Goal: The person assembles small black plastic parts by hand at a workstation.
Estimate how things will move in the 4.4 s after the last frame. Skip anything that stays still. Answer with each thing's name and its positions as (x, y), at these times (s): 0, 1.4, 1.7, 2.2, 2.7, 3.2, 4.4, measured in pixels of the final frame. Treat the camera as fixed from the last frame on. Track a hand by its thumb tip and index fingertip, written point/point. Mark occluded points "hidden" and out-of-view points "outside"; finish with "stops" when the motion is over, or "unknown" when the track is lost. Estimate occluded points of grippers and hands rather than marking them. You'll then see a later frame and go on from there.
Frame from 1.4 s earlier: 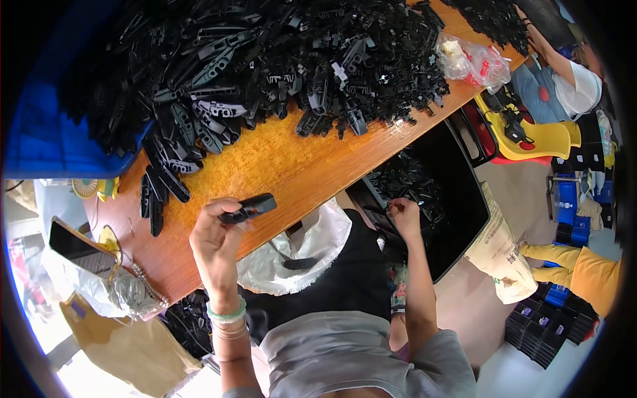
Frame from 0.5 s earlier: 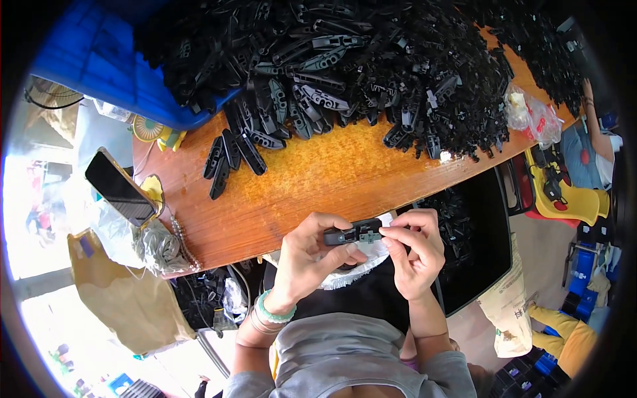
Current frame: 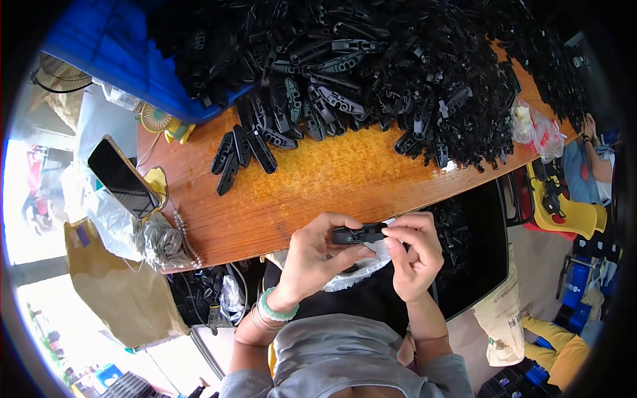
long black plastic shell: (262, 152) (272, 166) (315, 196) (345, 208) (347, 223) (360, 228) hidden
long black plastic shell: (228, 175) (228, 175) (228, 175) (228, 175) (228, 175) (228, 175) (320, 204)
small black plastic insert: hidden hidden hidden (407, 163) (354, 223) (372, 227) hidden
left hand: (360, 246)/(352, 224) (269, 181)/(268, 156) (321, 206)/(316, 186) (345, 217)/(336, 198) (351, 231)/(348, 213) (354, 236)/(356, 223) (321, 216)/(316, 195)
right hand: (382, 239)/(384, 230) (408, 153)/(404, 141) (411, 153)/(409, 144) (408, 168)/(411, 154) (368, 227)/(359, 218) (371, 237)/(368, 216) (407, 158)/(408, 154)

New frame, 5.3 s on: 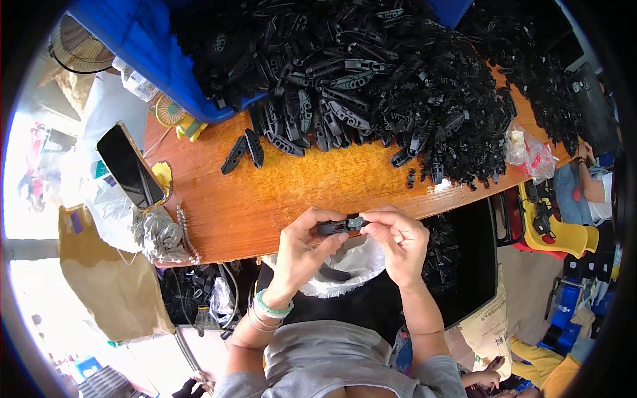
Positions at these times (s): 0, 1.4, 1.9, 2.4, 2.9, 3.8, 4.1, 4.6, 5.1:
long black plastic shell: (255, 147) (252, 147) (335, 208) (343, 227) (345, 242) (348, 236) (354, 261) hidden hidden
long black plastic shell: (234, 155) (234, 155) (234, 155) (234, 155) (234, 155) (234, 155) (234, 155) (262, 169) (332, 219)
small black plastic insert: (411, 178) hidden (398, 207) (362, 221) (358, 243) (362, 235) hidden hidden hidden
small black plastic insert: hidden hidden hidden hidden hidden hidden hidden (429, 166) (369, 208)
left hand: (341, 235)/(337, 216) (256, 153)/(245, 139) (313, 205)/(327, 198) (348, 241)/(345, 219) (350, 253)/(344, 223) (348, 245)/(345, 232) (282, 196)/(270, 179) (256, 181)/(254, 162) (332, 230)/(325, 209)
right hand: (363, 226)/(360, 218) (413, 168)/(416, 164) (407, 204)/(400, 193) (369, 232)/(373, 220) (362, 240)/(364, 234) (356, 247)/(357, 225) (374, 251)/(371, 236) (424, 161)/(434, 153) (372, 213)/(375, 196)

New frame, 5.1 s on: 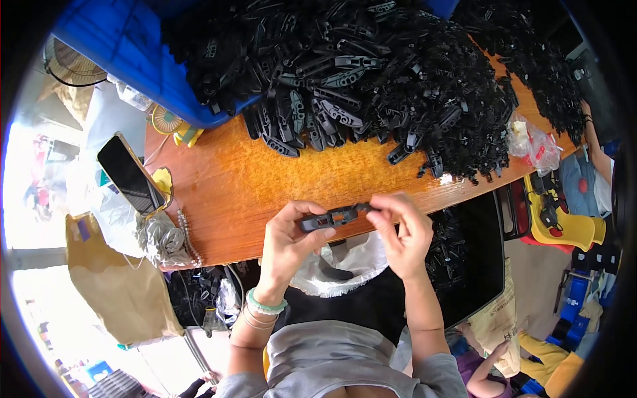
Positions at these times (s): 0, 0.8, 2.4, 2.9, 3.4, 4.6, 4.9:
long black plastic shell: (328, 219) (337, 240) hidden hidden hidden hidden hidden
long black plastic shell: hidden hidden (344, 217) (364, 249) (362, 242) hidden hidden
small black plastic insert: (365, 207) (351, 239) hidden hidden hidden hidden hidden
heap of black plastic parts: (356, 77) (356, 77) (356, 77) (356, 77) (356, 77) (374, 53) (365, 66)
left hand: (329, 230)/(322, 210) (338, 249)/(335, 231) (338, 228)/(335, 208) (363, 261)/(362, 239) (357, 253)/(354, 236) (421, 106)/(408, 63) (408, 109)/(396, 69)
right hand: (369, 212)/(371, 195) (352, 248)/(351, 225) (437, 254)/(436, 251) (379, 254)/(383, 244) (372, 256)/(381, 232) (422, 109)/(445, 97) (410, 118)/(434, 103)

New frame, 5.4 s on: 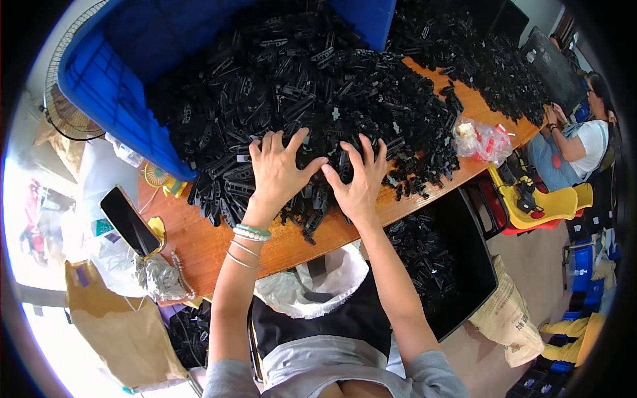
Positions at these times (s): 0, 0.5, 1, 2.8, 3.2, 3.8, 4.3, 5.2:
clear plastic bag with red print: (482, 140) (482, 140) (482, 140) (482, 140) (482, 140) (483, 142) (479, 142) (491, 129)
heap of black plastic parts: (299, 129) (311, 125) (315, 110) (322, 106) (320, 105) (324, 113) (326, 109) (333, 112)
left hand: (322, 159)/(303, 129) (351, 239)/(346, 191) (398, 225)/(407, 187) (377, 238)/(385, 206) (402, 233)/(416, 204) (405, 204)/(413, 188) (407, 202)/(411, 183) (412, 208)/(414, 187)
right hand: (324, 166)/(344, 144) (362, 158)/(371, 135) (438, 138)/(441, 130) (438, 86)/(438, 87) (435, 82)/(430, 87) (429, 92)/(432, 91) (460, 158)/(475, 141) (452, 94)/(442, 90)

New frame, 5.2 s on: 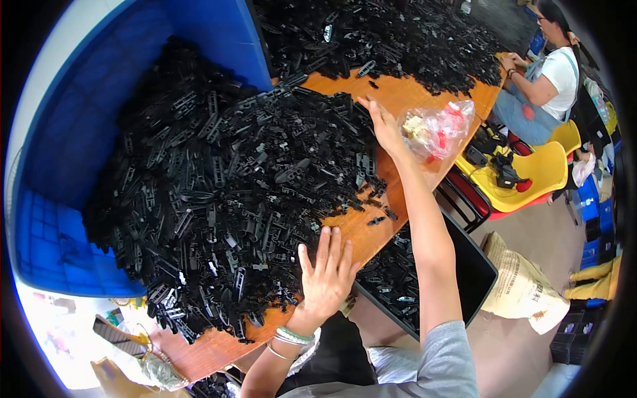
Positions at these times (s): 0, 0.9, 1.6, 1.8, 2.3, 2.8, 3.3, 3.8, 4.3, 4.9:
heap of black plastic parts: (237, 184) (232, 206) (217, 219) (216, 217) (218, 225) stops
left hand: (352, 264)/(345, 243) (366, 244)/(365, 219) (355, 254)/(346, 229) (355, 251)/(343, 222) (363, 272)/(355, 250) (365, 284)/(356, 267) (383, 300)/(370, 285) (370, 367)/(365, 360) (282, 339)/(270, 320) (273, 347)/(275, 340)
right hand: (368, 101)/(359, 98) (329, 142)/(325, 133) (355, 132)/(343, 121) (393, 135)/(370, 125) (365, 255)/(365, 245) (364, 257)/(366, 239) (349, 297)/(346, 291) (293, 372)/(291, 372) (293, 313)/(287, 307) (330, 320)/(332, 313)

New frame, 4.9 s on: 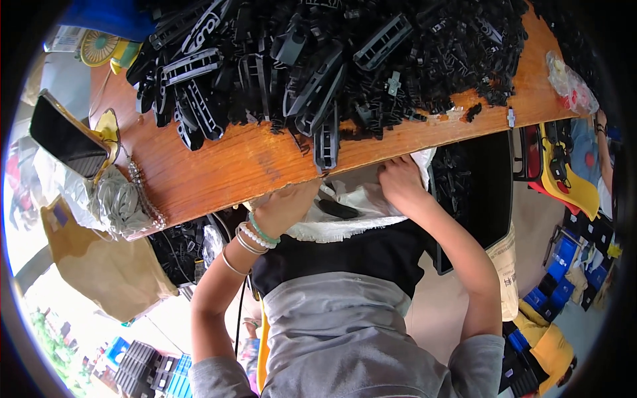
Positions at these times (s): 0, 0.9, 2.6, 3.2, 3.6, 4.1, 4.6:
long black plastic shell: hidden hidden hidden hidden hidden (205, 38) (245, 156)
small black plastic insert: hidden hidden hidden (347, 186) (357, 182) (367, 150) (386, 159)
white woven sack: (346, 204) (350, 224) (347, 217) (330, 254) stops
left hand: (307, 185)/(316, 176) (303, 203)/(307, 185) (311, 212)/(313, 192) (325, 186)/(313, 181) (265, 89)/(260, 78) (208, 47)/(192, 39) (211, 154)/(209, 124)
right hand: (384, 178)/(384, 171) (367, 161)/(360, 150) (324, 132)/(320, 121) (356, 190)/(352, 180) (364, 187)/(365, 178) (378, 160)/(380, 146) (390, 171)/(396, 159)

